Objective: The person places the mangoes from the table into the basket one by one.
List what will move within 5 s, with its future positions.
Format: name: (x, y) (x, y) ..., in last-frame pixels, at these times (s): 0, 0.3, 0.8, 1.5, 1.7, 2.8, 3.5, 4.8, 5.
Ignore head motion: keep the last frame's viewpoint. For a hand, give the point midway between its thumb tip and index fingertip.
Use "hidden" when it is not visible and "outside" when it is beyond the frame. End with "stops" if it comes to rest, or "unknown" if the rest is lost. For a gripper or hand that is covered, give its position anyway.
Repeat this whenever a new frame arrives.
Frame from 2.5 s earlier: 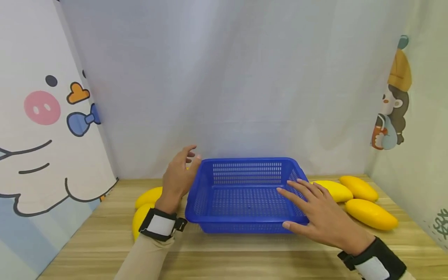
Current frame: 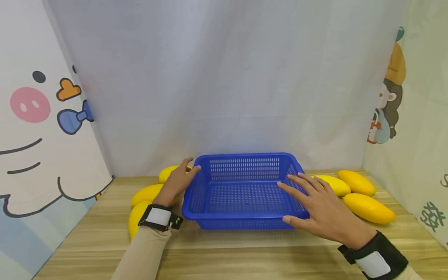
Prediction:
left hand: (195, 161) (196, 164) (197, 168) stops

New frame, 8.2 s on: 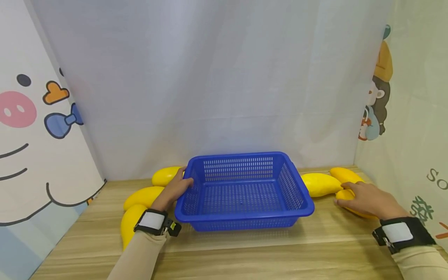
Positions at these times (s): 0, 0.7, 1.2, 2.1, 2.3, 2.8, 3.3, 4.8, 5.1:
yellow-orange mango: (358, 204) (358, 203) (357, 206) (355, 203) (354, 199) (352, 196) (341, 186) (317, 182) (316, 181)
right hand: (329, 190) (330, 192) (331, 196) (331, 194) (329, 189) (326, 185) (318, 178) (295, 174) (295, 173)

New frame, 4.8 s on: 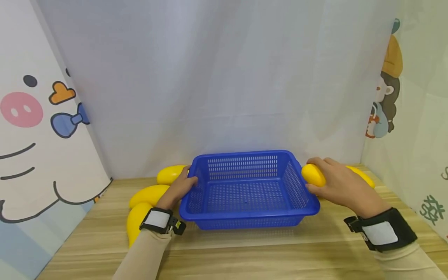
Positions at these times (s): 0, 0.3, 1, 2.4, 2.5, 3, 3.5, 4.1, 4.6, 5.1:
yellow-orange mango: (323, 180) (322, 180) (312, 175) (290, 165) (287, 163) (281, 161) (278, 161) (271, 158) stops
right hand: (301, 173) (300, 172) (290, 167) (271, 160) (268, 159) (263, 156) (261, 156) (255, 154) stops

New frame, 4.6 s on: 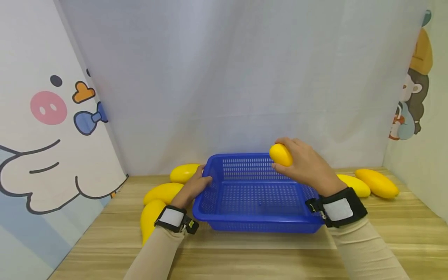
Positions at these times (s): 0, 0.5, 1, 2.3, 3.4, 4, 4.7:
yellow-orange mango: (286, 159) (283, 159) (283, 161) (276, 169) (254, 175) (252, 173) (259, 173)
right hand: (269, 154) (267, 154) (266, 158) (258, 166) (236, 175) (234, 173) (242, 172)

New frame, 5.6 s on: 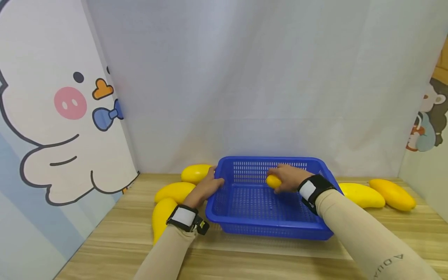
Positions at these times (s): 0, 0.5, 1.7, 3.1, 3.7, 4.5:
yellow-orange mango: (282, 183) (286, 186) (288, 187) stops
right hand: (266, 182) (270, 187) (271, 187) (267, 162) (276, 158) (282, 152)

